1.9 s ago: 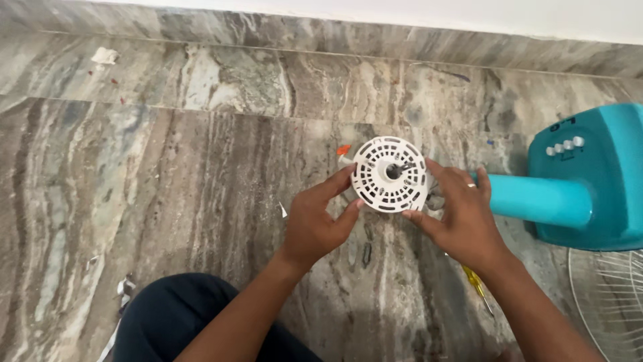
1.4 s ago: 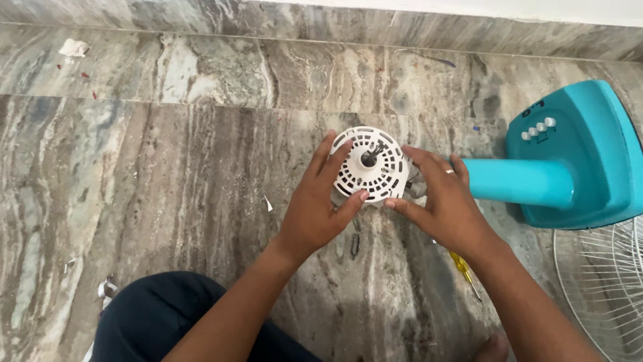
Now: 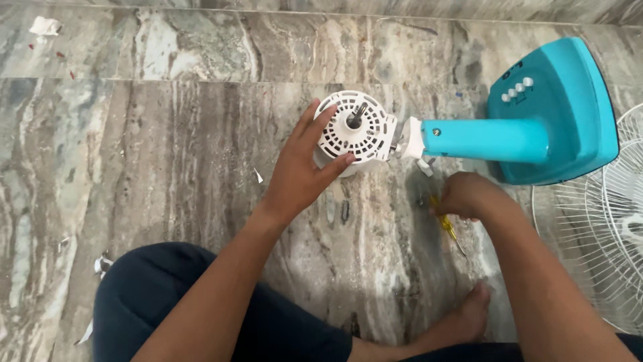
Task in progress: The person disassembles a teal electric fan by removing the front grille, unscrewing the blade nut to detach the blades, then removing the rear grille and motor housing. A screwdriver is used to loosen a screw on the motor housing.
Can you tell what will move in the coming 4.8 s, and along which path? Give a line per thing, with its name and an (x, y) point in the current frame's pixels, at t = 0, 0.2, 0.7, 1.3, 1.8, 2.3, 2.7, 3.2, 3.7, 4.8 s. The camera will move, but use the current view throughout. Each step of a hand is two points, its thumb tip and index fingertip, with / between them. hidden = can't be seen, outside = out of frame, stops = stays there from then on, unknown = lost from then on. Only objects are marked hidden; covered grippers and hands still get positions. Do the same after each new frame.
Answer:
yellow-handled screwdriver: (446, 224) (446, 229) (404, 130) (365, 105) (357, 111) (358, 109) (358, 110) (357, 112) (356, 108) (355, 114)
right hand: (435, 216)/(452, 214) (433, 221)/(441, 213) (402, 141)/(401, 117) (372, 122)/(383, 80) (368, 123)/(369, 95) (369, 121)/(373, 86) (379, 110)/(381, 79) (374, 115)/(376, 94) (376, 112)/(366, 89) (363, 123)/(377, 106)

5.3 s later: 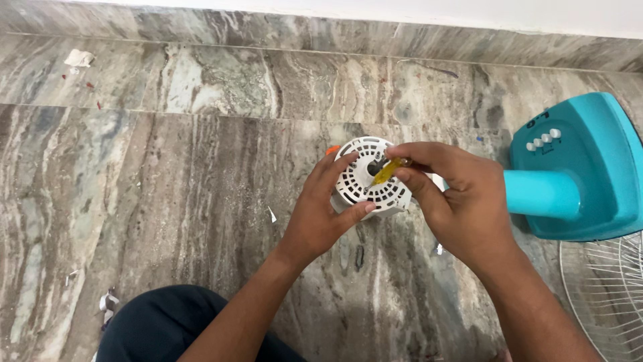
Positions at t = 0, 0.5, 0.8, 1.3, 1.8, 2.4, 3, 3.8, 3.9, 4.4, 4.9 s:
yellow-handled screwdriver: (385, 174) (383, 176) (382, 176) (379, 174) (384, 173) (378, 174) (382, 174) (380, 172) (380, 171) (380, 174) (460, 158)
left hand: (373, 208)/(354, 155) (372, 206)/(354, 154) (373, 208)/(355, 154) (372, 207)/(354, 154) (371, 206)/(353, 153) (372, 208)/(353, 154) (373, 206)/(352, 153) (371, 207)/(352, 153) (371, 206)/(352, 152) (371, 207)/(353, 154) (382, 222)/(353, 155)
right hand: (395, 174)/(396, 151) (380, 177)/(396, 161) (391, 173)/(385, 142) (397, 170)/(388, 150) (389, 177)/(390, 145) (387, 177)/(390, 155) (398, 175)/(388, 148) (386, 174)/(385, 145) (383, 178)/(390, 148) (377, 179)/(381, 144) (471, 145)/(469, 110)

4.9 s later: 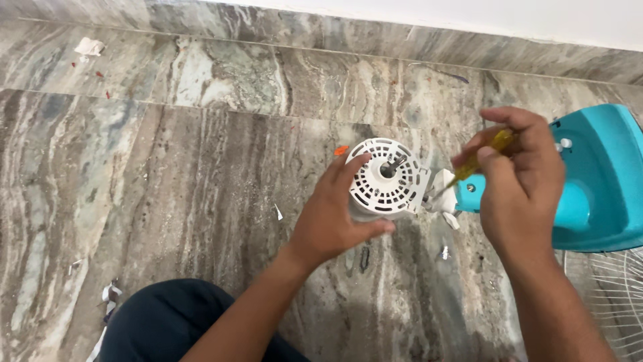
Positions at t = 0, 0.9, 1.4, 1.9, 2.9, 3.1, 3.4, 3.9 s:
yellow-handled screwdriver: (474, 165) (437, 202) (441, 194) (436, 201) (400, 275) stops
white fan motor housing: (385, 179) (343, 173) (343, 169) (346, 171) (342, 173) (342, 173) (342, 173) (300, 140)
teal fan base and stand: (580, 188) (526, 188) (528, 191) (526, 193) (528, 193) (524, 188) (530, 190) (522, 196)
left hand: (390, 225)/(364, 157) (344, 215)/(325, 150) (348, 211)/(326, 143) (372, 201)/(345, 148) (389, 252)/(396, 230) (390, 248)/(395, 202) (386, 239)/(386, 199) (344, 204)/(339, 177)
right hand: (483, 153)/(482, 118) (429, 181)/(421, 167) (422, 202)/(419, 184) (413, 219)/(414, 183) (412, 220)/(414, 180) (408, 227)/(405, 184) (392, 209)/(405, 152) (327, 164)/(337, 133)

